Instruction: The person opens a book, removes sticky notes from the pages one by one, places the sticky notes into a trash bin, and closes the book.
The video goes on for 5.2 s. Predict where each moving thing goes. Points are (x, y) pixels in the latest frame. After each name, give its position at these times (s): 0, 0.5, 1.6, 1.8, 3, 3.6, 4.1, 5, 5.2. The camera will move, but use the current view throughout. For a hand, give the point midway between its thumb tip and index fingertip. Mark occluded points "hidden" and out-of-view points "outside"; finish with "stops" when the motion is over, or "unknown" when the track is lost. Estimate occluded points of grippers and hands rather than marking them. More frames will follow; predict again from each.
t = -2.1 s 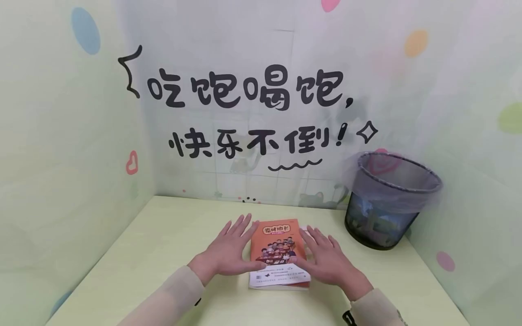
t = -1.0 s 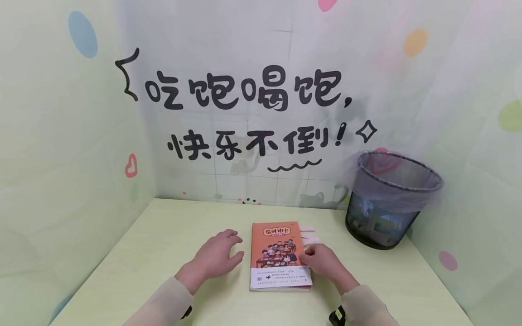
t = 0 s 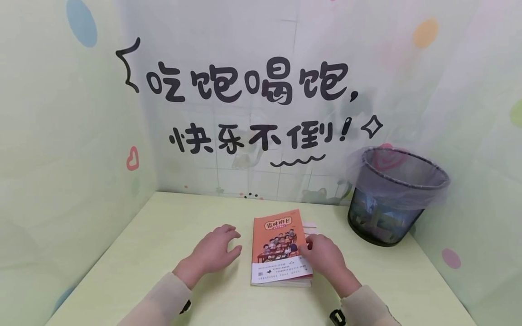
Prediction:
orange paperback book: (280, 249) (278, 247) (273, 249) (267, 247) (256, 250) stops
left hand: (233, 241) (232, 239) (232, 220) (228, 210) (230, 252) (231, 254) unknown
right hand: (295, 246) (288, 233) (257, 231) (245, 244) (247, 259) (268, 266) (285, 258) (286, 255) (285, 251)

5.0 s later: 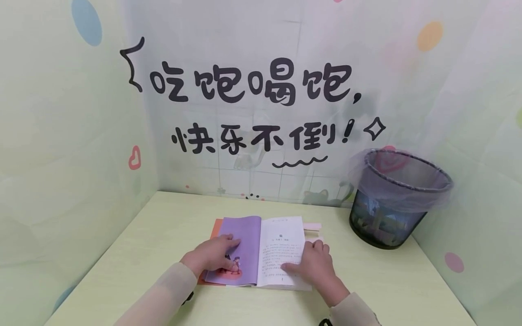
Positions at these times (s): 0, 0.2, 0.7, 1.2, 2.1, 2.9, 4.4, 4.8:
right hand: (288, 256) (287, 252) (282, 245) (283, 247) (272, 241) (251, 255) (238, 284) (238, 285)

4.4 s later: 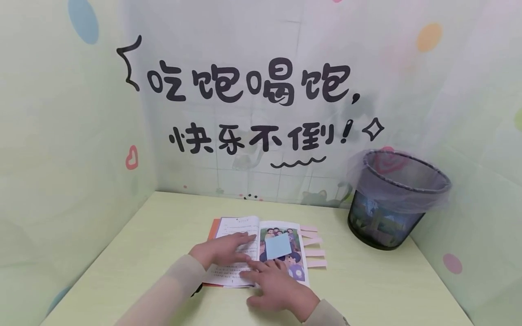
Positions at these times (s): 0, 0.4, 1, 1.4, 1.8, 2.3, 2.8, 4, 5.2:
light blue square sticky note: (278, 246) (278, 246) (278, 246) (276, 244) (275, 245) (274, 246) (286, 230) (401, 165) hidden
right hand: (236, 286) (235, 286) (253, 262) (281, 246) (279, 252) (279, 253) (293, 239) (406, 177) (322, 204)

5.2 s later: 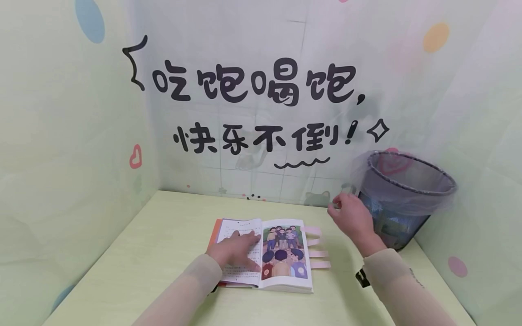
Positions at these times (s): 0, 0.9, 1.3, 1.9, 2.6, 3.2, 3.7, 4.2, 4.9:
narrow pink sticky tab: (312, 230) (309, 230) (308, 230) (308, 229) (329, 197) (384, 160) hidden hidden hidden
right hand: (325, 205) (301, 231) (303, 232) (307, 230) (326, 200) (383, 165) (406, 169) (354, 190) (296, 252)

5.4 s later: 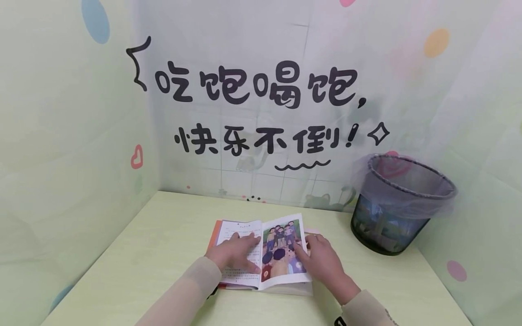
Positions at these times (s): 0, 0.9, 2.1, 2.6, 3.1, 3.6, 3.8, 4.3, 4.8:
right hand: (292, 244) (270, 239) (239, 267) (239, 267) (261, 260) (278, 247) (276, 247) (274, 249) (273, 250)

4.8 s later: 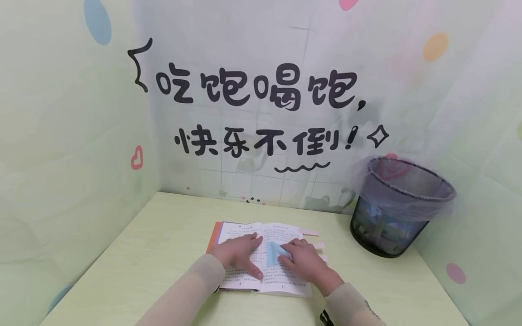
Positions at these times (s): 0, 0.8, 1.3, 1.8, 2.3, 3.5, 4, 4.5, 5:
light blue square sticky note: (277, 254) (285, 241) (348, 189) (406, 168) hidden hidden hidden hidden hidden
right hand: (272, 251) (285, 248) (346, 200) (403, 179) (408, 171) (313, 214) (300, 236) (297, 238) (300, 231)

